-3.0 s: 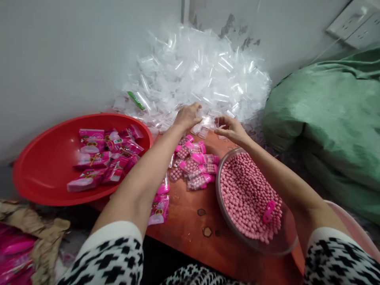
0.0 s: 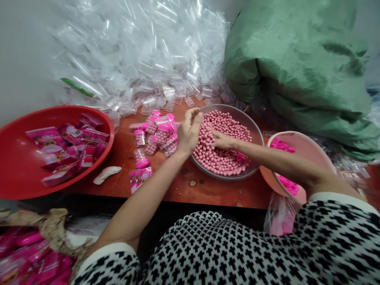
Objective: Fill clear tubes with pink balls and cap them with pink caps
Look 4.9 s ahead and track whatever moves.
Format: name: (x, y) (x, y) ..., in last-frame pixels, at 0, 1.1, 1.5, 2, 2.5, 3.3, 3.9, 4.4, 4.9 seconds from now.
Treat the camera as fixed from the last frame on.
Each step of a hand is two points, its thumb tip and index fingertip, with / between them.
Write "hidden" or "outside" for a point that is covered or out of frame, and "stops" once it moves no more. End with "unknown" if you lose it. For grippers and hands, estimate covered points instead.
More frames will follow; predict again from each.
clear plastic tube: (210, 140) (217, 130) (218, 133) (224, 137) (223, 140) (222, 135) (219, 140) (220, 149) (215, 137)
pink cap: (240, 158) (240, 158) (240, 158) (240, 158) (240, 158) (231, 137) (226, 137) (227, 148) (223, 129)
right hand: (205, 149)/(196, 135) (212, 140)/(212, 121) (221, 136)/(217, 129) (241, 139)/(242, 135) (233, 140)/(235, 135) (229, 140)/(228, 136) (226, 143)/(227, 141) (226, 151)/(227, 149) (230, 138)/(226, 123)

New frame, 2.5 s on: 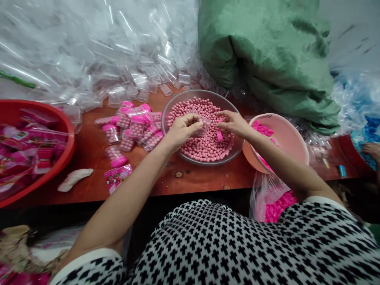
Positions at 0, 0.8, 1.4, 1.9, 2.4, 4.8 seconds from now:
pale pink plastic basin: (278, 142) (278, 142) (278, 142) (278, 142) (278, 142) (271, 48)
bunch of pink caps: (263, 135) (263, 135) (263, 135) (263, 135) (263, 135) (244, 89)
clear plastic tube: (203, 125) (201, 120) (198, 126) (201, 136) (194, 123) hidden
pink cap: (220, 135) (211, 122) (202, 121) (204, 133) (195, 111) hidden
left hand: (210, 124)/(205, 124) (207, 119)/(203, 117) (203, 126)/(206, 121) (203, 134)/(208, 134) (196, 116)/(199, 111) (199, 127)/(194, 125)
right hand: (215, 126)/(217, 121) (210, 126)/(208, 122) (206, 128)/(207, 127) (206, 136)/(208, 135) (207, 121)/(203, 106) (313, 80)/(323, 71)

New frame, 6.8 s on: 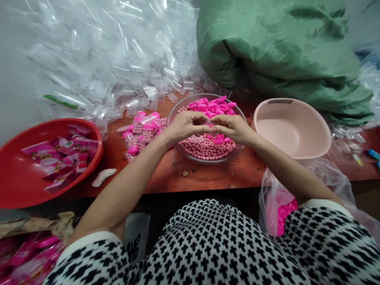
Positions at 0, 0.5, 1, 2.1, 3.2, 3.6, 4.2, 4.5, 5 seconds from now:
clear plastic tube: (209, 125) (203, 144) (204, 127) (201, 126) (203, 129) (205, 132) (205, 129) (206, 130) (171, 115)
pink cap: hidden hidden hidden (213, 136) (207, 125) (207, 129) (209, 125) (207, 125) (167, 106)
left hand: (212, 129)/(208, 126) (185, 130)/(187, 131) (203, 132)/(205, 129) (203, 124)/(198, 123) (205, 129)/(209, 128) (204, 134)/(210, 132) (204, 129)/(206, 124) (202, 129)/(206, 126) (165, 111)/(165, 105)
right hand: (212, 128)/(209, 122) (208, 147)/(206, 149) (200, 139)/(205, 129) (214, 140)/(216, 140) (209, 128)/(206, 125) (207, 133)/(209, 134) (211, 119)/(210, 120) (201, 123)/(203, 128) (187, 112)/(192, 114)

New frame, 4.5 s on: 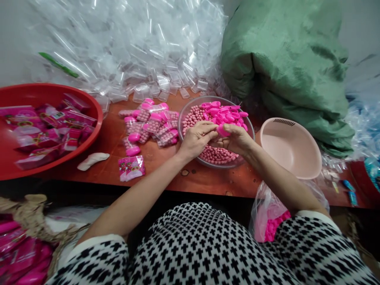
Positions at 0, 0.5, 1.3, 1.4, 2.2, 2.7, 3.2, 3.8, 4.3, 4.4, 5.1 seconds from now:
clear plastic tube: (215, 134) (184, 112) hidden hidden hidden hidden hidden hidden hidden hidden hidden
pink cap: (223, 130) (190, 102) hidden hidden hidden hidden hidden hidden hidden hidden hidden
clear plastic tube: hidden (205, 129) (208, 125) (211, 127) (214, 126) (218, 131) (215, 127) (215, 132) stops
pink cap: hidden hidden hidden hidden hidden hidden (225, 136) (226, 134) (219, 133) (218, 132) (221, 125)
left hand: (218, 133)/(221, 130) (188, 107)/(188, 100) (204, 126)/(209, 118) (208, 128)/(212, 123) (209, 132)/(211, 124) (216, 136)/(220, 134) (213, 128)/(215, 123) (218, 133)/(219, 134) (216, 136)/(219, 137) (214, 136)/(216, 140) (215, 132)/(217, 134)
right hand: (220, 126)/(218, 131) (209, 112)/(209, 116) (211, 128)/(210, 125) (214, 133)/(213, 129) (209, 138)/(213, 130) (219, 138)/(215, 133) (228, 142)/(226, 142) (228, 136)/(229, 132) (220, 138)/(223, 137) (217, 138)/(222, 138) (218, 135)/(212, 120)

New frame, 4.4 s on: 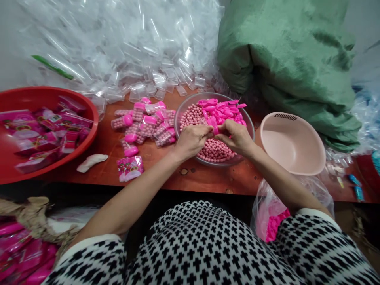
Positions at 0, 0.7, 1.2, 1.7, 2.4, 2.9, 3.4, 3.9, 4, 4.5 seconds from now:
clear plastic tube: (209, 132) (209, 129) (204, 125) (149, 108) hidden hidden hidden hidden hidden hidden
pink cap: (216, 130) (218, 122) (210, 118) (153, 97) hidden hidden hidden hidden hidden hidden
left hand: (211, 134)/(214, 138) (212, 130)/(214, 132) (209, 125)/(209, 124) (155, 102)/(155, 102) (199, 120)/(205, 111) (215, 126)/(213, 119) (212, 136)/(216, 129) (216, 127)/(213, 123) (216, 122)/(211, 118) (210, 118)/(204, 115)
right hand: (215, 135)/(220, 136) (215, 132)/(209, 117) (204, 133)/(207, 109) (215, 122)/(213, 117) (205, 120)/(203, 115) (217, 132)/(217, 135) (221, 125)/(218, 124) (228, 128)/(228, 127) (225, 134)/(224, 134) (208, 129)/(206, 132)

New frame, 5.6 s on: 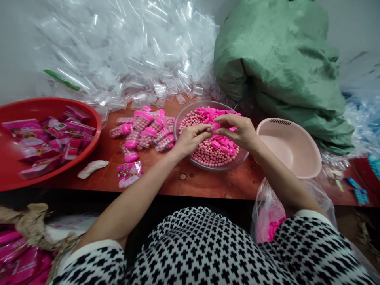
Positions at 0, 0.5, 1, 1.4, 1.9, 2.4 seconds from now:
pink cap: (217, 127) (218, 133) (215, 130) (214, 135) (212, 121) (216, 129)
left hand: (213, 134)/(215, 131) (213, 136)/(217, 134) (213, 137)/(217, 133) (211, 137)/(217, 136) (210, 126)/(212, 122) (211, 134)/(215, 130)
right hand: (215, 131)/(214, 122) (219, 139)/(211, 134) (213, 137)/(214, 130) (212, 140)/(215, 140) (225, 129)/(216, 118) (216, 123)/(210, 134)

